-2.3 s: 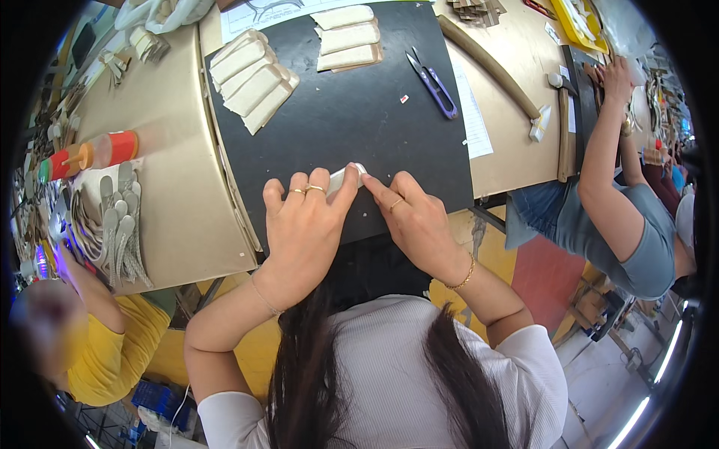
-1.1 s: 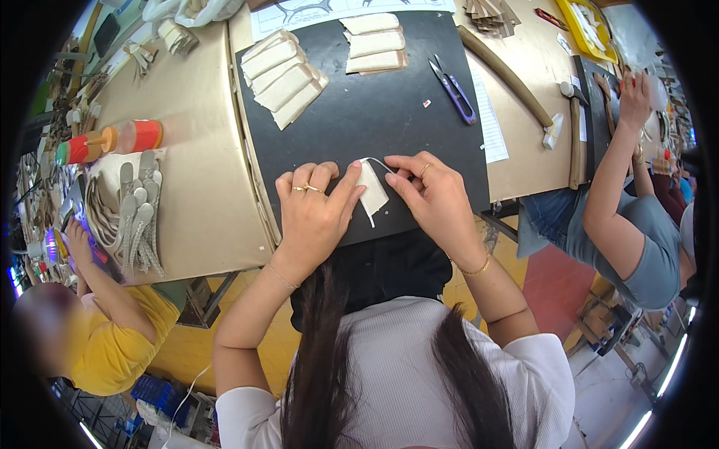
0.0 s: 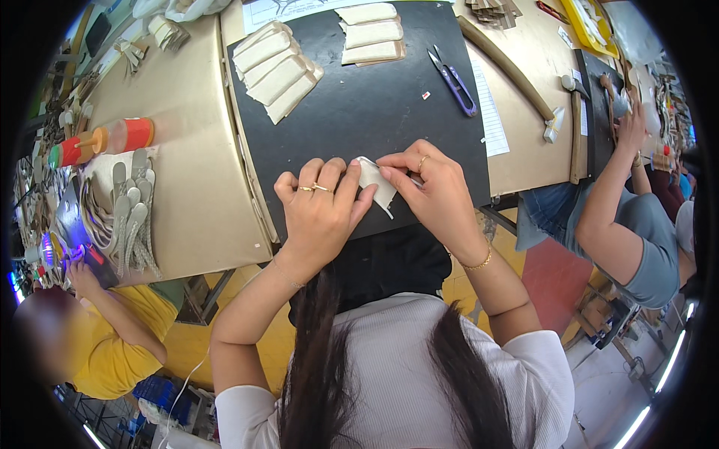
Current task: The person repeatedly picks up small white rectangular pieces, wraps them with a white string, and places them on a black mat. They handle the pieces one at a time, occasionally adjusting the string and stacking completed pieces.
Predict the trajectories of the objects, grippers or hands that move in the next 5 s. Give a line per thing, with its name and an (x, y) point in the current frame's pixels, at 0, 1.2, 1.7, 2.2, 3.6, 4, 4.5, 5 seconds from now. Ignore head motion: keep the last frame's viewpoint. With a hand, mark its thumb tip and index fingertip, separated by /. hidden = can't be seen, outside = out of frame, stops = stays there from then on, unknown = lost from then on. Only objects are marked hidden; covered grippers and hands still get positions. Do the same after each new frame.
purple thread snips: (453, 83) (453, 83) (453, 83) (453, 83) (439, 64) (428, 145) (379, 218) (375, 218)
white rounded rectangular piece: (376, 184) (374, 184) (377, 186) (357, 185) (353, 189) (325, 196) (317, 227) (324, 231)
long white string: (379, 168) (370, 166) (371, 166) (352, 171) (397, 197) (382, 201) (356, 203) (363, 203)
left hand: (362, 188)/(353, 165) (359, 188)/(352, 162) (362, 186)/(350, 164) (349, 203)/(349, 183) (347, 194)/(334, 164) (328, 184)/(324, 169) (323, 218)/(320, 204) (329, 218)/(324, 204)
right hand: (386, 173)/(383, 159) (388, 188)/(373, 167) (391, 191)/(373, 167) (377, 194)/(357, 167) (433, 69)/(447, 46) (406, 148)/(415, 126) (362, 222)/(357, 185) (367, 206)/(358, 182)

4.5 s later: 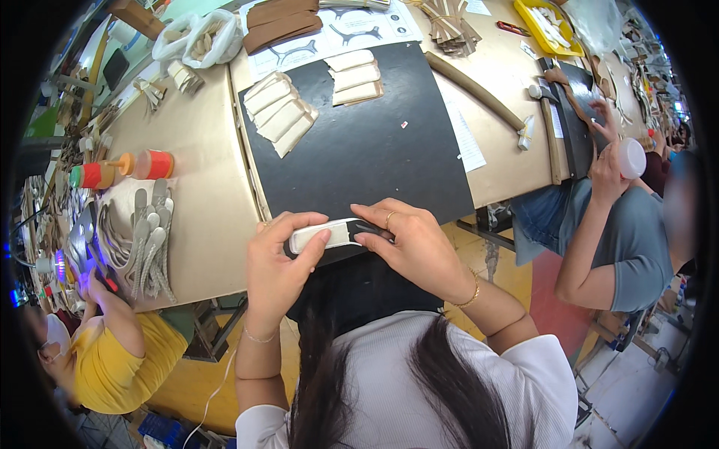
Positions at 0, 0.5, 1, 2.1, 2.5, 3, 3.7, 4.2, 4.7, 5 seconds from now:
purple thread snips: (373, 230) (369, 230) (423, 163) (481, 169) (518, 169) hidden hidden hidden hidden hidden
white rounded rectangular piece: (319, 236) (326, 239) (222, 209) stops
white rounded rectangular piece: (349, 59) (349, 59) (349, 59) (350, 61) (360, 77) (354, 196) (352, 197) (359, 197) stops
long white string: (353, 220) (359, 221) (397, 210) (440, 199) (488, 195) (340, 188) (339, 188) (361, 188) (377, 188) (376, 188)
left hand: (325, 234)/(322, 223) (330, 234)/(326, 223) (228, 197)/(203, 189) (345, 65)/(334, 52) (343, 81)/(340, 76) (362, 238)/(350, 206) stops
right hand: (360, 237)/(353, 206) (363, 224)/(353, 203) (383, 165)/(390, 133) (484, 129)/(476, 131) (529, 143)/(518, 137) (358, 190)/(359, 185) (354, 184)/(359, 185) (372, 185)/(384, 185) (381, 187)/(394, 190) (381, 187)/(393, 189)

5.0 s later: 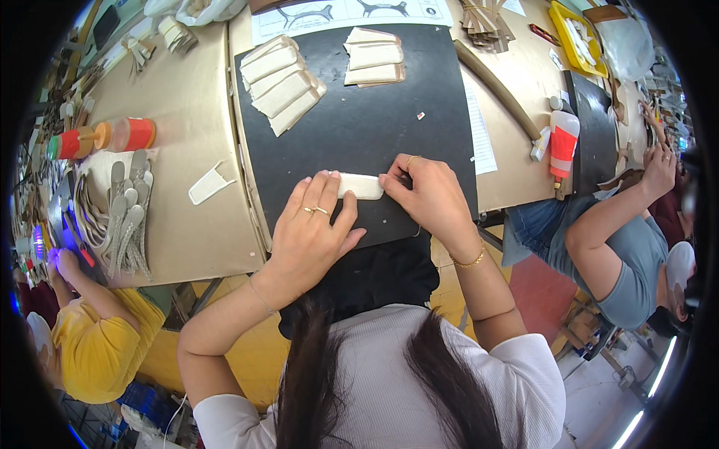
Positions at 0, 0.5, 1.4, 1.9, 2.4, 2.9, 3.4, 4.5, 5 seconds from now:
white rounded rectangular piece: (359, 186) (374, 194) (372, 202) (367, 194) (368, 194) (367, 194) (347, 184) stops
long white string: (377, 177) (395, 182) (387, 184) (375, 172) (370, 178) (369, 180) (345, 171) (360, 189) (379, 201)
left hand: (353, 230)/(350, 194) (362, 209)/(377, 182) (353, 202)/(377, 178) (354, 210)/(348, 179) (355, 208)/(357, 174) (354, 207)/(356, 174) (333, 197)/(335, 163) (340, 199)/(330, 162) (342, 195)/(327, 158)
right hand: (384, 178)/(396, 181) (400, 193)/(398, 180) (409, 211)/(388, 185) (377, 179)/(368, 155) (382, 201)/(374, 178) (383, 208)/(373, 183) (365, 199)/(354, 174) (390, 228)/(370, 191) (385, 211)/(382, 172)

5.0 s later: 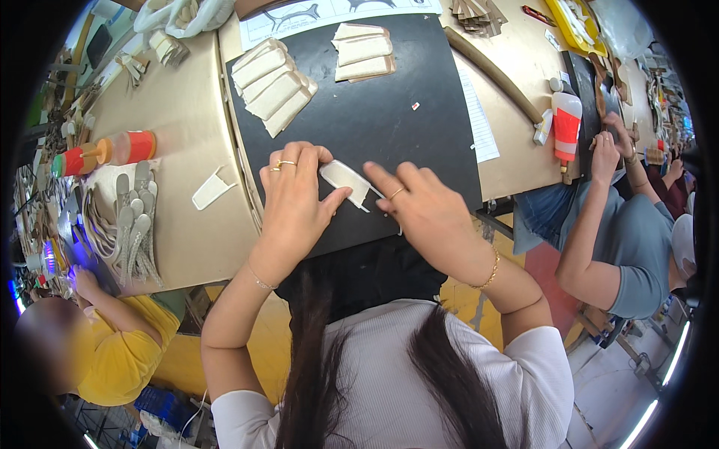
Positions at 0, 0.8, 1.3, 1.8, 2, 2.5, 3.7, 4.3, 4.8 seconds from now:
purple thread snips: hidden (384, 211) (379, 200) (423, 176) (413, 173) (424, 163) (498, 160) (529, 160) (439, 151)
white rounded rectangular piece: (345, 182) (328, 197) (316, 193) (213, 194) (204, 194) stops
white rounded rectangular piece: (359, 31) (359, 31) (359, 31) (359, 31) (359, 31) (359, 31) (359, 31) (366, 35) (364, 172)
long white string: (380, 195) (366, 208) (378, 227) (386, 205) (381, 205) (388, 174) (459, 161) (490, 179) (433, 201)
left hand: (343, 191)/(325, 156) (319, 207)/(299, 178) (304, 203)/(278, 176) (263, 194)/(236, 175) (382, 202)/(374, 188) (387, 191)/(383, 187) (423, 220)/(418, 193) (361, 52)/(351, 37) (345, 176)/(346, 155)
right hand: (386, 204)/(380, 166) (369, 220)/(372, 206) (368, 203)/(367, 194) (382, 154)/(385, 137) (374, 150)/(373, 130) (380, 154)/(382, 151) (496, 101)/(484, 99) (531, 105)/(515, 101) (398, 155)/(397, 151)

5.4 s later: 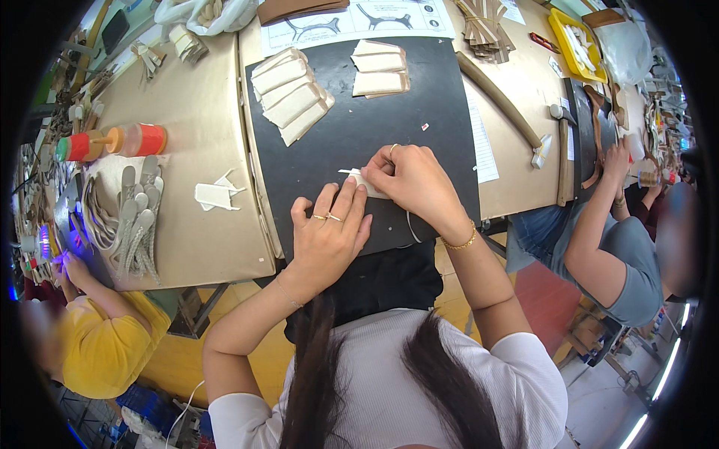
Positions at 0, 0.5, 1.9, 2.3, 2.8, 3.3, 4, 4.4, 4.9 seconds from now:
white rounded rectangular piece: (368, 184) (368, 184) (373, 186) (387, 194) (387, 193) (388, 193) (375, 198) stops
long white string: (410, 224) (409, 226) (420, 232) (419, 242) (410, 249) (409, 249) (417, 242) (409, 251) (406, 255)
left hand: (362, 219)/(360, 188) (363, 220)/(360, 191) (356, 214)/(369, 186) (366, 209)/(385, 183) (370, 206)/(382, 183) (372, 205)/(383, 184) (350, 208)/(356, 176) (357, 208)/(360, 178) (360, 211)/(364, 181)
right hand: (368, 170)/(375, 174) (370, 170)/(375, 175) (392, 181)/(407, 182) (404, 194)/(404, 184) (411, 212)/(400, 184) (413, 213)/(399, 183) (377, 180)/(375, 165) (386, 191)/(383, 180) (393, 205)/(387, 182)

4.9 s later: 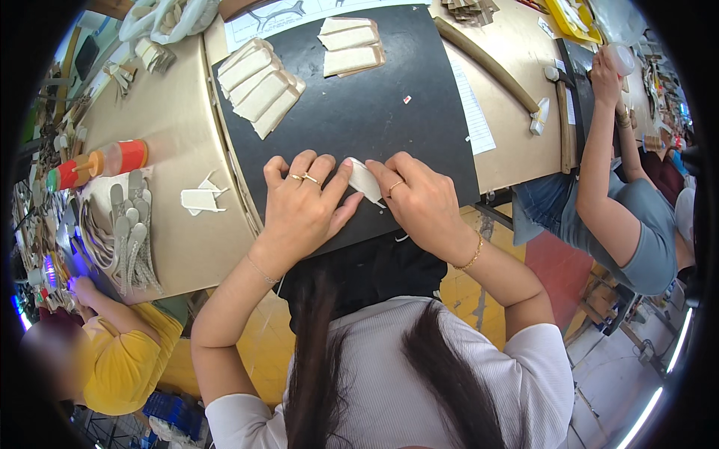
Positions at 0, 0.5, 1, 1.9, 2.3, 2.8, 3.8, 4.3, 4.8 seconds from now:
purple thread snips: hidden hidden hidden hidden hidden hidden (419, 164) (383, 207) (386, 193)
white rounded rectangular piece: (364, 181) (366, 181) (365, 181) (337, 168) (338, 168) (338, 175) (322, 197) (319, 202) (313, 201)
long white string: (402, 238) (407, 228) (405, 229) (364, 173) (364, 173) (404, 227) (381, 215) (363, 195) (311, 261)
left hand: (350, 196)/(349, 164) (349, 196)/(350, 165) (352, 195)/(349, 165) (332, 183)/(332, 155) (333, 183)/(331, 154) (335, 183)/(326, 153) (326, 196)/(313, 179) (320, 206)/(306, 187) (308, 206)/(294, 188)
right hand: (384, 187)/(374, 163) (373, 173)/(371, 159) (390, 194)/(379, 172) (388, 196)/(371, 171) (389, 197)/(371, 172) (390, 195)/(376, 163) (402, 172)/(394, 139) (375, 223)/(367, 186) (375, 202)/(364, 176)

